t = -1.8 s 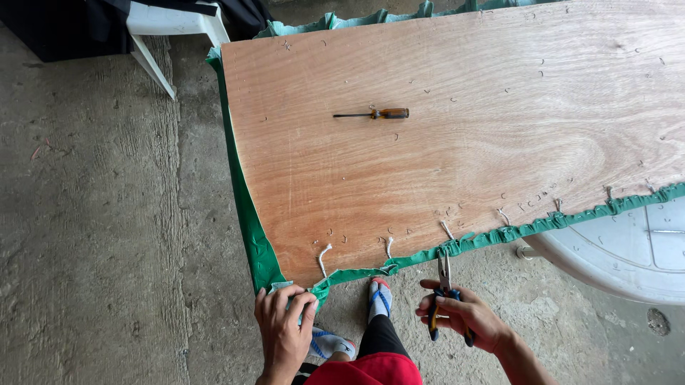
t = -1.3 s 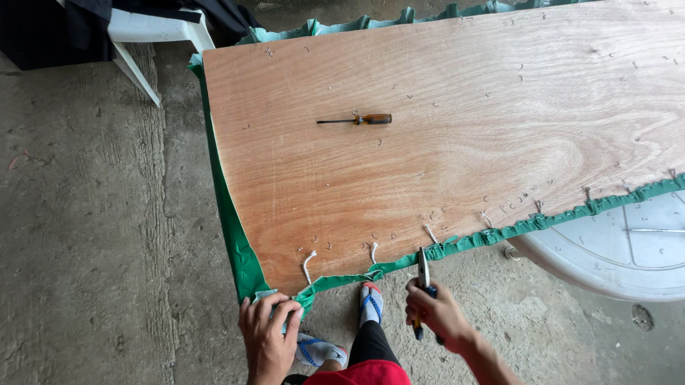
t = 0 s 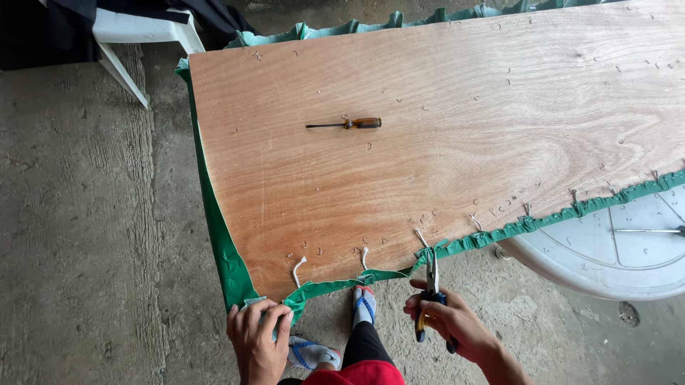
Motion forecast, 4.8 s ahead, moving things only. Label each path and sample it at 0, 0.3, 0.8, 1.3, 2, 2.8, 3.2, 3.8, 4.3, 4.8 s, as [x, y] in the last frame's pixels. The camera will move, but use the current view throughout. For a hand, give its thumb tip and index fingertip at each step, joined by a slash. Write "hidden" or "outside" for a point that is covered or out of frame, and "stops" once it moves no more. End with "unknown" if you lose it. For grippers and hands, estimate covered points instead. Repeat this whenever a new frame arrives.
blue and yellow long-nose pliers: [432, 294] [445, 292] [458, 279] [432, 287] [455, 282] [455, 290] [454, 278] [447, 275] [452, 298] [456, 281]
right hand: [426, 301]/[415, 284] [439, 299]/[425, 287] [449, 284]/[439, 286] [421, 295]/[420, 283] [446, 293]/[440, 289] [437, 297]/[436, 281] [447, 289]/[448, 278] [435, 280]/[436, 280] [437, 296]/[434, 290] [449, 285]/[452, 279]

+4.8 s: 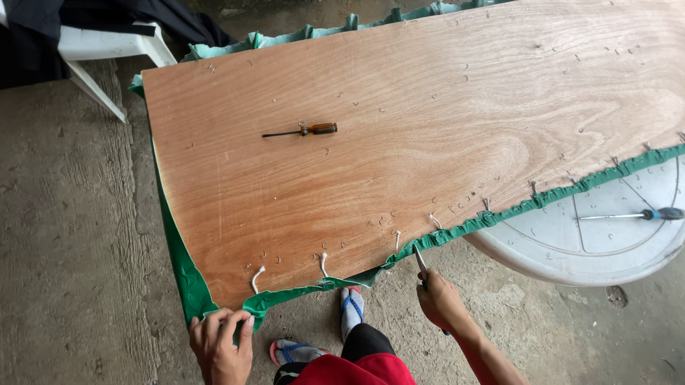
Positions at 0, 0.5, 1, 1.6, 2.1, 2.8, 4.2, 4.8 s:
blue and yellow long-nose pliers: [425, 277] [434, 281] [441, 277] [434, 266] [423, 279] [421, 278] [338, 307] [300, 296]
green vinyl cover: [257, 307] [259, 305] [255, 307] [256, 307] [254, 308] [258, 310] [266, 303] [274, 302]
left hand: [252, 318]/[244, 314] [253, 318]/[245, 315] [251, 319]/[243, 315] [252, 321]/[244, 317] [249, 320]/[241, 317] [358, 308]/[349, 280] [275, 307]/[257, 301] [266, 320]/[266, 313]
right hand: [418, 282]/[422, 275] [427, 273]/[412, 277] [428, 292]/[424, 277] [428, 279]/[432, 272] [405, 281]/[402, 284] [408, 289]/[404, 267] [355, 327]/[334, 313] [323, 310]/[311, 309]

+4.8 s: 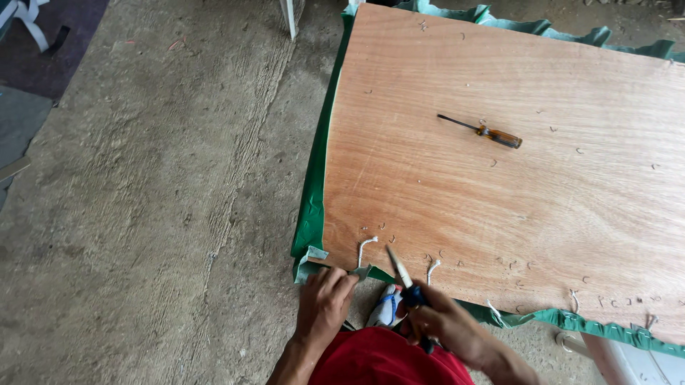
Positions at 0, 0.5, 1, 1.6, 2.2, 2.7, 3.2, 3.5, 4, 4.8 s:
blue and yellow long-nose pliers: [412, 291] [387, 291] [402, 224] [393, 218] stops
orange-handled screwdriver: [483, 130] [483, 130] [483, 130] [475, 130] [343, 245] [325, 257] [323, 246] [324, 236] [322, 226] [332, 229]
green vinyl cover: [366, 274] [331, 277] [318, 263] [312, 246] [313, 245] [309, 244] [310, 249] [311, 248] [314, 241] [318, 241]
left hand: [352, 285]/[355, 279] [313, 267]/[307, 262] [305, 269]/[297, 263] [321, 259]/[290, 229] [315, 259]/[297, 228] [307, 250]/[294, 227] [309, 250]/[291, 231] [309, 247]/[293, 231] [317, 237]/[300, 228] [325, 244]/[300, 231]
right hand: [413, 312]/[398, 301] [402, 307]/[384, 293] [412, 245]/[415, 217] [493, 151]/[510, 132] [369, 262]/[372, 246] [344, 270]/[344, 253] [342, 261]/[323, 252] [342, 255]/[321, 246] [337, 237]/[320, 236] [342, 241]/[332, 227]

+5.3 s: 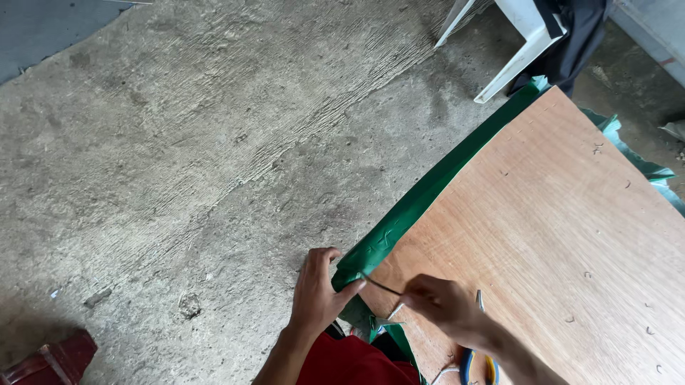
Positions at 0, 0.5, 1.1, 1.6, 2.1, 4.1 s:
blue and yellow long-nose pliers: [479, 353] [479, 353] [425, 343] [319, 323] [317, 319] hidden
orange-handled screwdriver: [405, 295] [490, 271] [490, 271] [490, 271] [490, 271] hidden
green vinyl cover: [356, 267] [358, 253] [330, 249] [326, 258] [365, 334] [365, 334]
left hand: [363, 280]/[338, 249] [345, 266]/[337, 268] [310, 248]/[315, 258] [310, 250]/[306, 246] [303, 247]/[316, 252] [382, 359]/[392, 333]
right hand: [407, 300]/[404, 298] [470, 317]/[501, 292] [435, 348]/[430, 318] [328, 336]/[324, 303] [314, 317]/[323, 306] outside

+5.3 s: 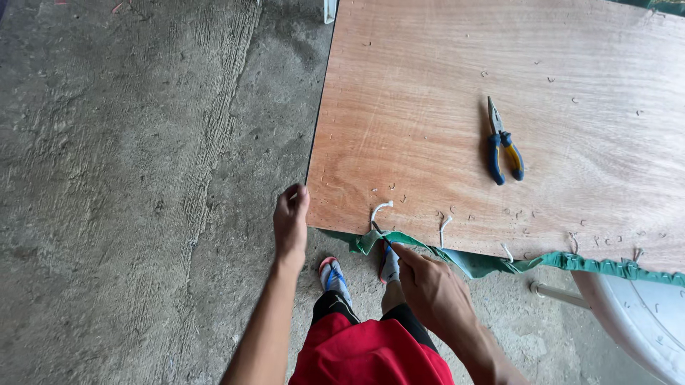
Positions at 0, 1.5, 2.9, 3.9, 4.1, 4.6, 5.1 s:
blue and yellow long-nose pliers: [501, 140] [501, 140] [501, 140] [495, 132] [499, 134] [398, 264] [387, 263]
orange-handled screwdriver: [395, 251] [378, 243] [391, 265] [444, 171] stops
green vinyl cover: [369, 242] [369, 242] [369, 242] [382, 236] [385, 235] [375, 240] [389, 234]
left hand: [303, 189]/[302, 189] [317, 175]/[318, 170] [350, 222]/[336, 184] [371, 236]/[359, 235] [374, 233]/[363, 232] [364, 228]/[358, 226] [366, 232]/[359, 230]
right hand: [401, 259]/[392, 240] [379, 261]/[376, 239] [384, 269]/[391, 258] [473, 153]/[517, 127] [482, 152]/[502, 146] [402, 284]/[383, 277] [384, 272]/[390, 256]

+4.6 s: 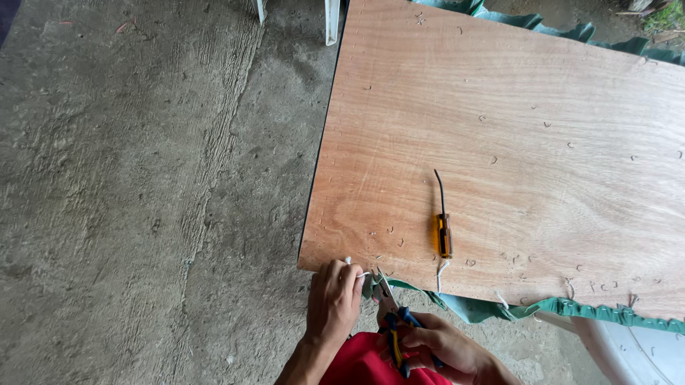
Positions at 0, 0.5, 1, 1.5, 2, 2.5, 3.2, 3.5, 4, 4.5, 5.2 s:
blue and yellow long-nose pliers: [396, 317] [386, 310] [516, 266] [526, 263] [526, 263] [526, 263] [526, 263] [526, 263] [526, 263] [526, 263] [387, 347]
orange-handled screwdriver: [443, 217] [443, 217] [443, 217] [443, 218] [386, 316] [390, 315] [378, 308] [377, 315] [426, 314] [436, 230] [436, 230]
green vinyl cover: [374, 284] [387, 282] [377, 276] [384, 281] [378, 281] [378, 281] [378, 281] [378, 281] [383, 284] [378, 274] [377, 275]
left hand: [362, 276]/[356, 274] [365, 283]/[358, 280] [365, 268]/[359, 264] [368, 284]/[363, 261] [368, 275]/[349, 233] [363, 271]/[320, 216] [347, 254]/[305, 215] [342, 249]/[314, 218] [374, 279]/[366, 276] [369, 266]/[359, 265] [370, 269]/[359, 269]
right hand: [400, 337]/[381, 327] [382, 318]/[388, 299] [497, 274]/[523, 252] [432, 225]/[452, 205] [386, 341]/[389, 312] [393, 332]/[392, 307] [372, 328]/[382, 300] [372, 319]/[376, 311] [416, 326]/[414, 317] [478, 244]/[511, 219] [396, 341]/[369, 318]

